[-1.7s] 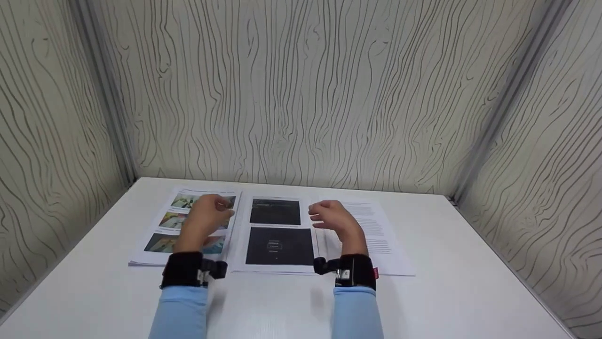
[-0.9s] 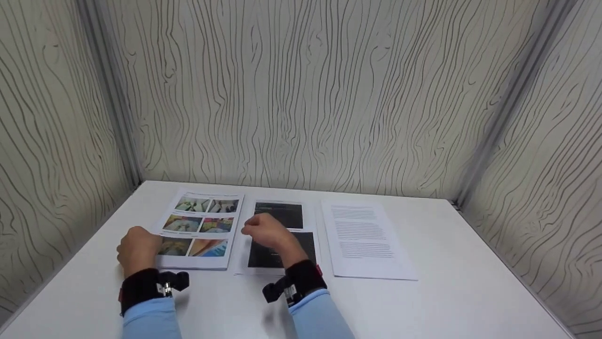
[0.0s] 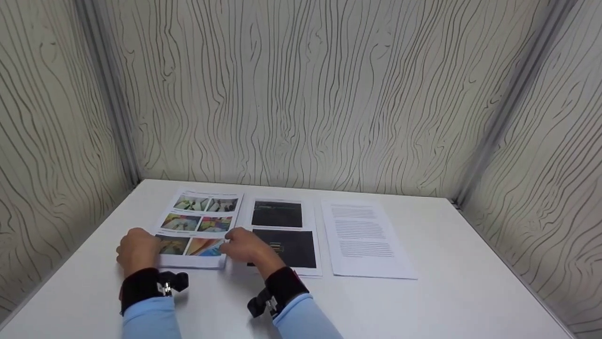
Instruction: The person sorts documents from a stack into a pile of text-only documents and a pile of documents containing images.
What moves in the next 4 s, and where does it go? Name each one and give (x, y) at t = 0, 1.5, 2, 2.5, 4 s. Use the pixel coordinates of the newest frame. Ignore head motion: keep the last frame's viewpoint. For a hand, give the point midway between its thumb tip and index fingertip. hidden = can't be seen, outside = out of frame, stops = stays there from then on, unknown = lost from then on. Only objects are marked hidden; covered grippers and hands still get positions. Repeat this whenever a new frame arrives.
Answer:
sheet with six colour photos: (197, 226) (197, 228) (201, 233) (206, 224) (283, 217)
left hand: (157, 251) (163, 246) (166, 246) (175, 241) (253, 235)
right hand: (230, 252) (230, 247) (237, 251) (245, 244) (323, 233)

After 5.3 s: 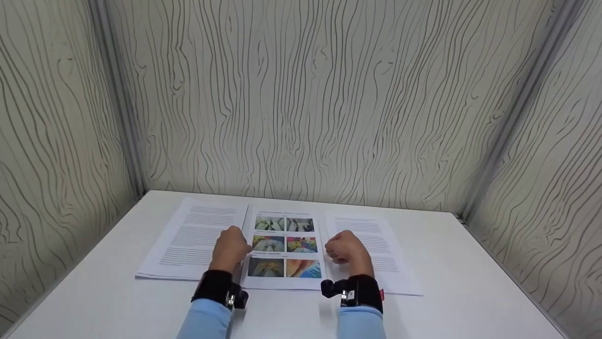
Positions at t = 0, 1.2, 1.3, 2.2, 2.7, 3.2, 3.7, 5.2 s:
text-only sheet: (195, 237) (195, 237) (195, 237) (195, 237) (195, 237) (201, 238) (200, 238) (227, 206)
left hand: (255, 256) (256, 255) (256, 253) (202, 227) (173, 260) (168, 262) (166, 251) (200, 228)
right hand: (334, 256) (330, 255) (330, 253) (295, 224) (243, 256) (235, 263) (232, 262) (268, 227)

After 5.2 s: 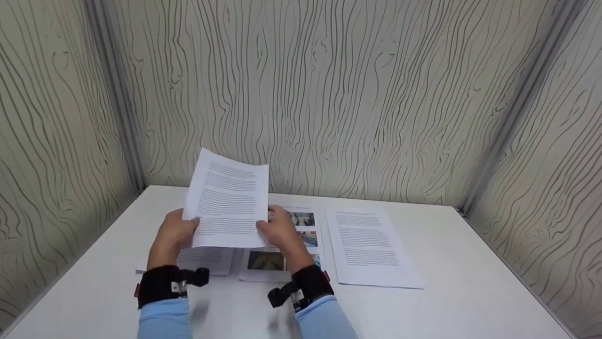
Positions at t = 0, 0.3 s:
text-only sheet: (228, 201) (250, 195)
left hand: (201, 223) (229, 217)
right hand: (269, 222) (295, 216)

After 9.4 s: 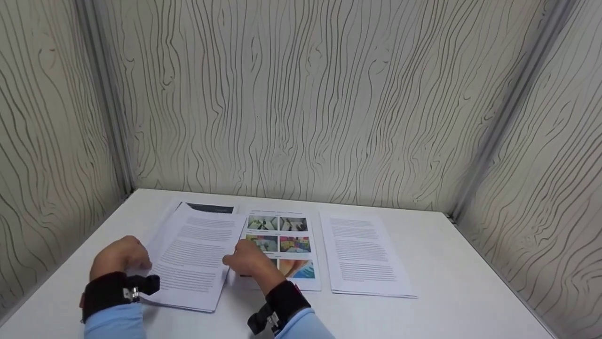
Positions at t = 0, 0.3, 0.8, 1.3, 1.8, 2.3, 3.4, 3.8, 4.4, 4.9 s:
text-only sheet: (191, 256) (192, 255) (201, 222) (215, 209) (284, 190) (362, 207) (367, 249) stops
right hand: (235, 267) (235, 272) (238, 242) (255, 228) (322, 214) (401, 231) (405, 265) (405, 266) (411, 266) (414, 264)

